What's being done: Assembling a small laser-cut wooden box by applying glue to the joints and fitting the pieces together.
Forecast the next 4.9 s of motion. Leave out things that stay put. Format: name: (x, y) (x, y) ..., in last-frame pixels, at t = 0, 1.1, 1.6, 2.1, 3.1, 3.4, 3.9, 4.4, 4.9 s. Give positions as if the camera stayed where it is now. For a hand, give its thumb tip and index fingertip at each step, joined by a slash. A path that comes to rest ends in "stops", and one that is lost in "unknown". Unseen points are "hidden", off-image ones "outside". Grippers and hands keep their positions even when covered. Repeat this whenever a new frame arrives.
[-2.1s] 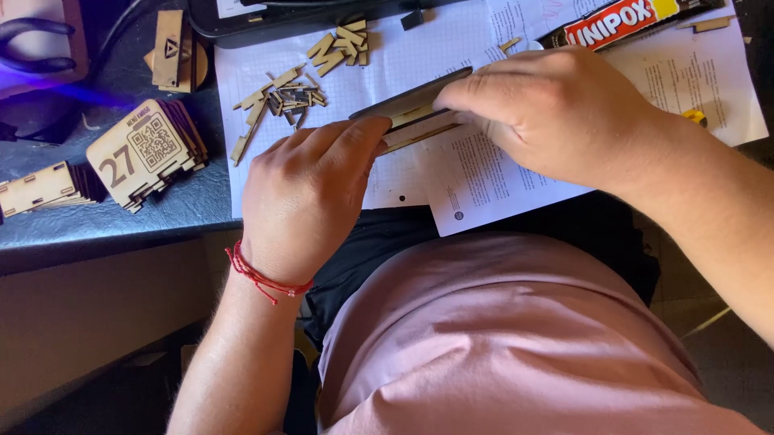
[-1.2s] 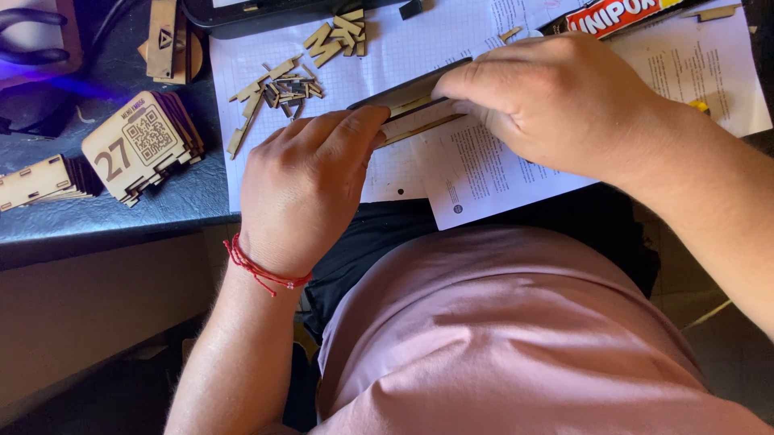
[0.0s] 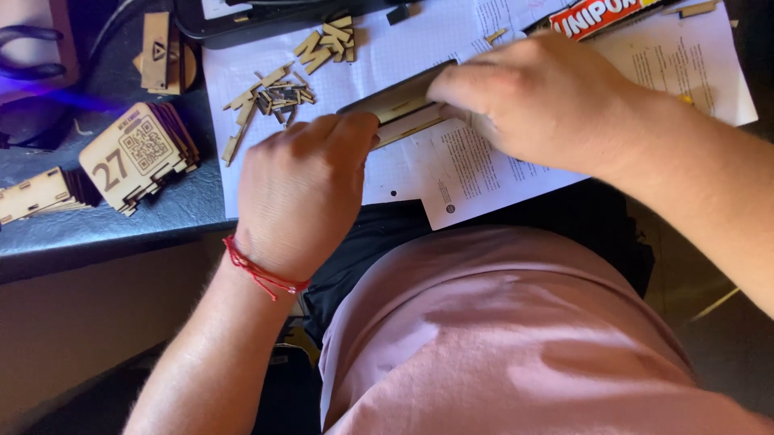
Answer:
small wooden box engraved KM 656: (403, 105) (402, 105) (408, 110) (402, 110) (397, 105) (402, 113) (399, 117) (396, 102) (295, 67)
left hand: (342, 141)/(354, 152) (367, 133)/(364, 135) (369, 137)/(369, 123) (365, 135)/(364, 129) (360, 148)/(354, 126) (358, 135)/(360, 126) (356, 128)/(358, 130) (355, 125)/(350, 122) (226, 141)/(230, 147)
right hand: (493, 90)/(439, 94) (475, 98)/(468, 104) (488, 96)/(483, 103) (448, 101)/(452, 87) (460, 146)/(429, 53) (457, 157)/(419, 50) (462, 140)/(419, 67) (462, 189)/(455, 174) (434, 214)/(431, 119)

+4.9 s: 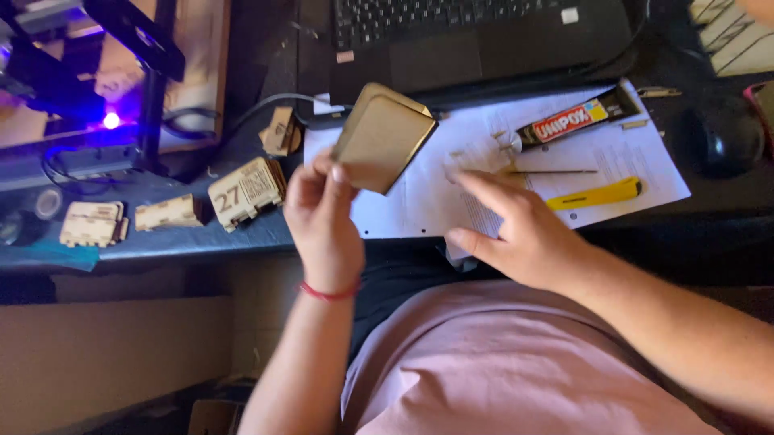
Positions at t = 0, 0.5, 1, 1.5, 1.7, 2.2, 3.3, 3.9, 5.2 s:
small wooden box engraved KM 656: (382, 138) (446, 166) (426, 260) (423, 265) (423, 272) (426, 275) (411, 294) (403, 278) (340, 270)
left hand: (339, 172)/(337, 177) (418, 288)/(403, 265) (459, 336)/(430, 225) (442, 343)/(424, 221) (444, 350)/(427, 238) (450, 344)/(436, 242) (372, 334)/(322, 223) (375, 280)/(322, 218) (327, 294)/(338, 238)
right hand: (453, 234)/(454, 174) (431, 233)/(437, 144) (455, 334)/(427, 222) (447, 338)/(425, 231) (448, 340)/(423, 243) (448, 343)/(426, 251) (446, 362)/(450, 231) (435, 335)/(442, 231) (554, 159)/(547, 152)

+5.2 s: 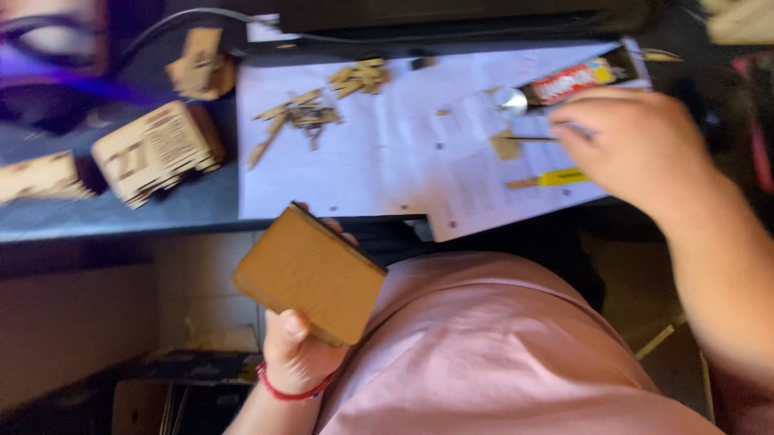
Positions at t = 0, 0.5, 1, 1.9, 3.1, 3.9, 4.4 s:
small wooden box engraved KM 656: (311, 274) (257, 320) (254, 319) (251, 323) (255, 311) (264, 320) (266, 319)
thin notched wooden scrap stick: (265, 143) (265, 143) (265, 143) (265, 143) (317, 245) (304, 218) (323, 247)
left hand: (298, 314)/(302, 226) (189, 351)/(316, 236) (178, 353)/(320, 242) (187, 348)/(311, 243) (207, 345)/(277, 223) (213, 351)/(289, 232) (219, 349)/(290, 231)
right hand: (562, 128)/(552, 118) (348, 157)/(331, 151) (343, 154)/(327, 141) (329, 127)/(315, 132) (320, 241)/(293, 244) (278, 222)/(291, 222) (298, 252)/(307, 241)

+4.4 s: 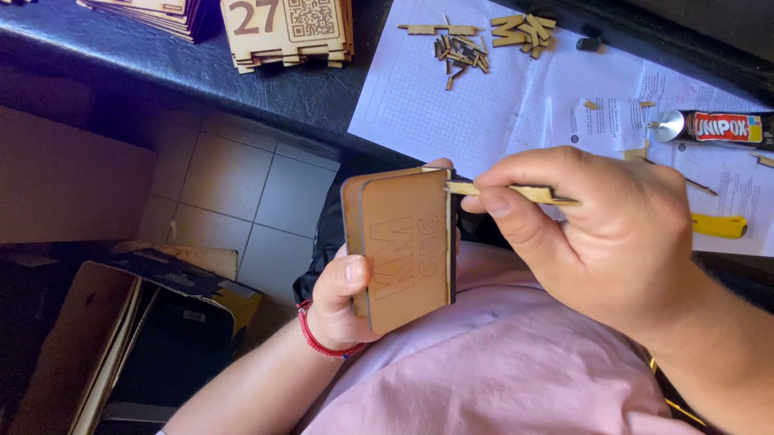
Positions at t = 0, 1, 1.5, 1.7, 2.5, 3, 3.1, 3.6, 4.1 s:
small wooden box engraved KM 656: (399, 249) (419, 258) (422, 256) (421, 250) (426, 244) (434, 248) stops
thin notched wooden scrap stick: (513, 193) (533, 167) (525, 222) (508, 259) (539, 300) (541, 286) (536, 297) (556, 270) (533, 286)
left hand: (365, 261)/(436, 166) (389, 279)/(455, 209) (393, 279)/(453, 175) (397, 272)/(455, 170) (403, 263)/(459, 205) (409, 268)/(468, 211) (407, 263)/(466, 212) stops
right hand: (489, 188)/(487, 181) (500, 166)/(507, 177) (497, 229)/(505, 214) (480, 272)/(483, 256) (523, 307)/(508, 292) (522, 297)/(512, 285) (518, 311)/(506, 300) (537, 284)/(523, 282) (513, 301)/(500, 295)

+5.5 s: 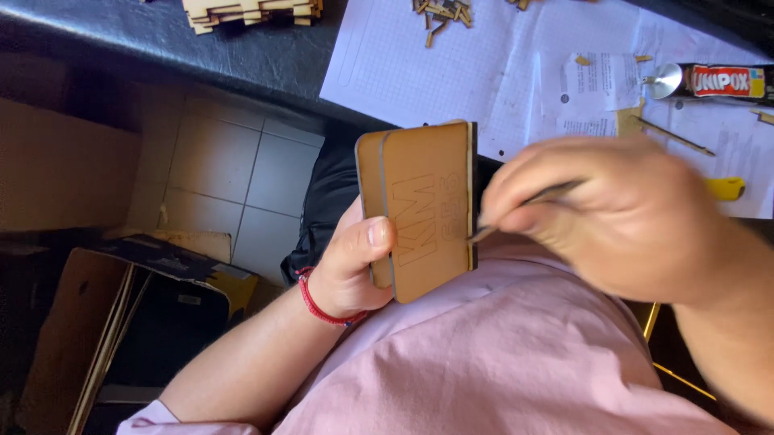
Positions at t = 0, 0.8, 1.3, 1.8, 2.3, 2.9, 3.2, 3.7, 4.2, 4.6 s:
thin notched wooden scrap stick: (526, 209) (577, 196) (609, 155) (565, 201) (543, 260) (533, 263) (533, 239) (539, 246) (572, 271) (565, 310)
left hand: (391, 226)/(451, 171) (388, 214)/(454, 172) (368, 222)/(448, 180) (369, 218)/(448, 179) (377, 205)/(444, 165) (385, 203)/(445, 168) (386, 203)/(445, 169) (390, 213)/(443, 162) (389, 213)/(445, 168) (402, 214)/(457, 173)
right hand: (502, 217)/(500, 220) (550, 208)/(541, 204) (626, 156)/(585, 148) (631, 238)/(532, 200) (502, 264)/(492, 256) (492, 262)/(495, 251) (496, 240)/(497, 235) (506, 253)/(508, 245) (546, 277)/(539, 265) (534, 290)/(532, 289)

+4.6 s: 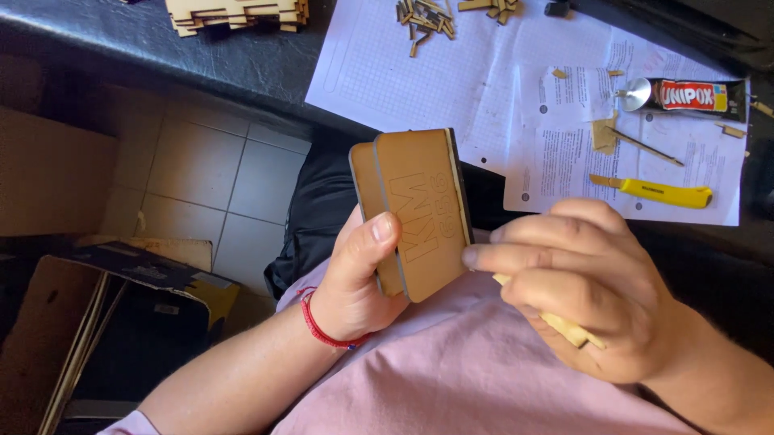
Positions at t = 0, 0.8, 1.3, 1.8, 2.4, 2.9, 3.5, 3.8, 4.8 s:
small wooden box engraved KM 656: (411, 214) (414, 198) (413, 192) (400, 193) (399, 201) (408, 208) (417, 213) stops
thin notched wooden scrap stick: (550, 314) (599, 259) (539, 303) (598, 77) (628, 64) (548, 245) (534, 240) (535, 244) (498, 213)
left hand: (391, 219)/(445, 179) (366, 193)/(431, 155) (363, 181)/(436, 147) (355, 179)/(406, 129) (354, 195)/(422, 149) (369, 214)/(425, 172) (393, 223)/(440, 176) (389, 213)/(443, 176) (388, 213)/(443, 176)
right hand: (521, 294)/(519, 293) (586, 269)/(569, 267) (494, 262)/(491, 246) (568, 87)/(591, 81) (637, 81)/(602, 94) (501, 264)/(505, 242) (491, 246)/(499, 243) (514, 254)/(503, 257) (508, 228)/(482, 218)

